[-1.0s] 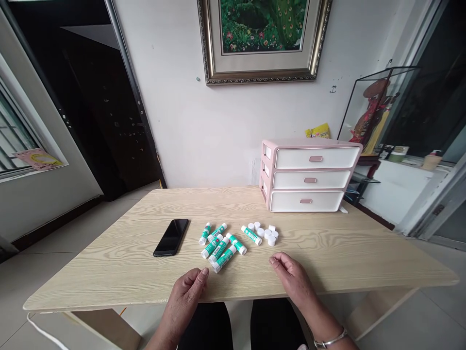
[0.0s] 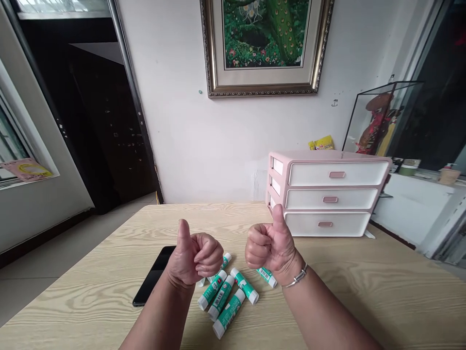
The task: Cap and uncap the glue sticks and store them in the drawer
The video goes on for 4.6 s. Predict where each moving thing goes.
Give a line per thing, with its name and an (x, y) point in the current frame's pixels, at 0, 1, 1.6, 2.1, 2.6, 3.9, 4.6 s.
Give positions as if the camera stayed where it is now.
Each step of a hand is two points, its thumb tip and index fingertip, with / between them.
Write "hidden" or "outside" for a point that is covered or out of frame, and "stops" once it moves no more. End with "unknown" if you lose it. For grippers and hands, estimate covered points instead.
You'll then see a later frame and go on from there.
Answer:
left hand: (185, 218)/(195, 260) (190, 229)/(198, 271) (182, 235)/(193, 287) (178, 241)/(190, 300) (181, 252)/(191, 310) (197, 240)/(202, 284) (201, 245)/(205, 290)
right hand: (277, 205)/(270, 242) (270, 215)/(265, 252) (281, 217)/(274, 264) (287, 219)/(280, 270) (290, 228)/(284, 279) (266, 231)/(265, 268) (268, 237)/(263, 277)

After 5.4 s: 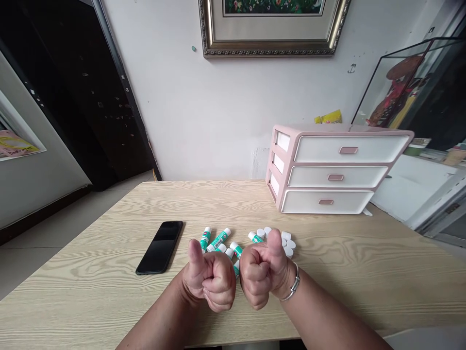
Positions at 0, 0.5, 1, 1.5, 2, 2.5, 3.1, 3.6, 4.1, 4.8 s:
green and white glue stick: (256, 238) (256, 238) (256, 238) (256, 238) (256, 238) (256, 238) (263, 245) (254, 296) (249, 310) (250, 325)
left hand: (193, 239)/(204, 280) (196, 236)/(205, 278) (199, 232)/(206, 275) (205, 248)/(195, 272) (207, 285)/(201, 301) (208, 289)/(203, 307) (217, 306)/(217, 322) (251, 328)/(261, 309) (246, 330)/(256, 319) outside/(255, 332)
right hand: (271, 224)/(263, 266) (269, 223)/(265, 263) (268, 221)/(262, 260) (281, 214)/(288, 233) (291, 251)/(289, 251) (267, 260)/(268, 249) (277, 263)/(274, 272) (272, 346)/(270, 325) (280, 327)/(275, 320) (285, 254)/(285, 241)

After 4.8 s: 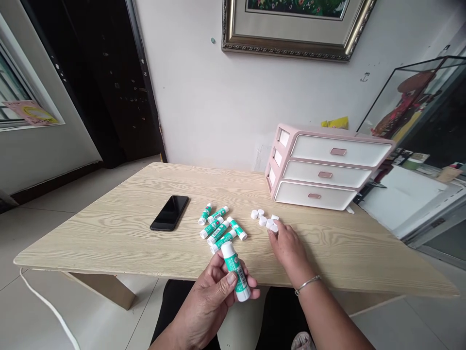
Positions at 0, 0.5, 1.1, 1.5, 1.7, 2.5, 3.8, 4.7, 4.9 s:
green and white glue stick: (236, 271) (234, 275) (234, 276) (237, 279) (237, 279) (233, 280) (233, 281) (181, 258) (180, 253)
white glue stick cap: (274, 228) (274, 230) (262, 240) (253, 253) (252, 256) (244, 266) (242, 273) (181, 244) (180, 240)
left hand: (235, 273)/(240, 261) (235, 278)/(240, 267) (235, 274)/(240, 264) (238, 280)/(243, 272) (240, 282)/(243, 275) (238, 286)/(240, 274) (241, 287)/(246, 276) (182, 241)/(185, 266) (180, 233)/(184, 256)
right hand: (272, 231)/(274, 222) (273, 232)/(274, 227) (264, 236)/(258, 231) (257, 250)/(249, 243) (257, 256)/(250, 247) (250, 278)/(242, 254) (248, 289)/(242, 260) (265, 255)/(258, 246) (264, 256)/(256, 248)

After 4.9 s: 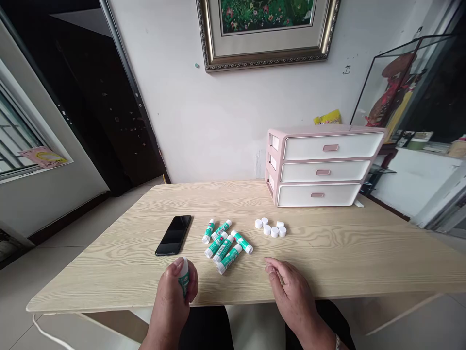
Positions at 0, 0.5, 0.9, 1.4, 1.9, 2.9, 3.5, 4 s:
green and white glue stick: (183, 278) (189, 237) stops
green and white glue stick: (229, 259) (229, 259) (229, 259) (229, 259) (236, 256) (237, 219) (234, 223) (236, 224)
white glue stick cap: (183, 264) (190, 230) stops
white glue stick cap: (282, 231) (282, 231) (282, 231) (282, 231) (283, 234) (246, 204) (246, 210) (243, 214)
left hand: (182, 257)/(189, 281) (188, 240)/(186, 229) (191, 244)/(192, 233) (212, 250)/(213, 242) (236, 261)/(234, 260) (242, 222)/(242, 215) (242, 225)/(242, 219) (244, 229)/(245, 220)
right hand: (272, 269)/(264, 261) (272, 269)/(263, 264) (281, 246)/(275, 236) (284, 233)/(279, 224) (283, 236)/(280, 231) (250, 204)/(245, 200) (250, 214)/(245, 207) (248, 218)/(243, 208)

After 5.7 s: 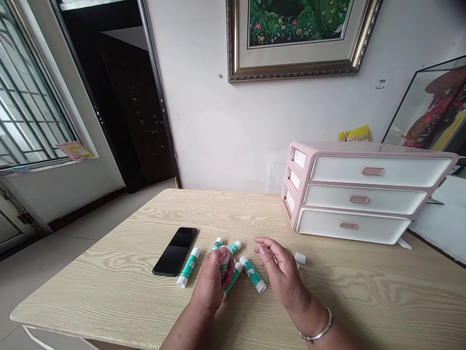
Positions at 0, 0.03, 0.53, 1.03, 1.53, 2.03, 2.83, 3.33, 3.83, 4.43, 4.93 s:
green and white glue stick: hidden hidden (195, 248) (201, 262) (199, 262) hidden hidden (208, 278) stops
green and white glue stick: (216, 246) (216, 246) (216, 246) (216, 246) (216, 246) (218, 247) (217, 242) (237, 250) (243, 256) (238, 260) (213, 257)
white glue stick cap: hidden hidden (200, 237) (204, 256) (205, 258) hidden hidden (215, 258) stops
white glue stick cap: (273, 252) (273, 252) (273, 252) (273, 252) (273, 252) (274, 251) (261, 244) (258, 239) (252, 245) (244, 253) (214, 244)
right hand: (261, 248)/(254, 240) (262, 247)/(254, 240) (264, 242)/(256, 239) (262, 242)/(254, 241) (280, 230)/(273, 228) (276, 251)/(269, 245) (263, 246)/(258, 235) (259, 240)/(255, 230) (256, 247)/(251, 234) (246, 260)/(240, 241) (255, 254)/(252, 239)

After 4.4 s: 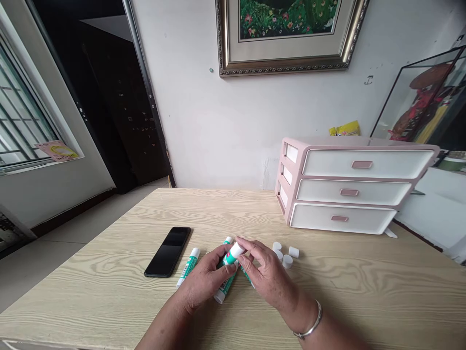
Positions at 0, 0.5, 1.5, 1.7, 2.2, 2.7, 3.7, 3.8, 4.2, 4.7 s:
green and white glue stick: (230, 259) (204, 256) (182, 246) (186, 252) (193, 254) (187, 267) stops
green and white glue stick: (227, 243) (227, 243) (227, 243) (227, 243) (227, 243) (227, 243) (225, 244) (225, 239) (226, 243) (239, 253)
white glue stick cap: (237, 250) (207, 242) (188, 237) (192, 244) (196, 248) hidden hidden hidden (195, 248) (195, 248)
white glue stick cap: (279, 256) hidden hidden hidden hidden hidden (274, 255) (273, 254) (252, 242) (248, 241)
left hand: (239, 263)/(242, 251) (206, 236)/(210, 262) (193, 239)/(186, 255) (194, 248)/(187, 260) (195, 247)/(190, 252) (226, 248)/(220, 247) (227, 244)/(221, 251) (226, 241)/(221, 246) (233, 246)/(232, 244) (238, 262)/(242, 256)
right hand: (240, 257)/(233, 238) (249, 250)/(245, 236) (254, 242)/(247, 240) (254, 242)/(246, 240) (253, 242)/(247, 244) (270, 236)/(266, 236) (271, 259)/(271, 252) (272, 256)/(269, 250) (253, 241)/(251, 234) (252, 244)/(248, 232)

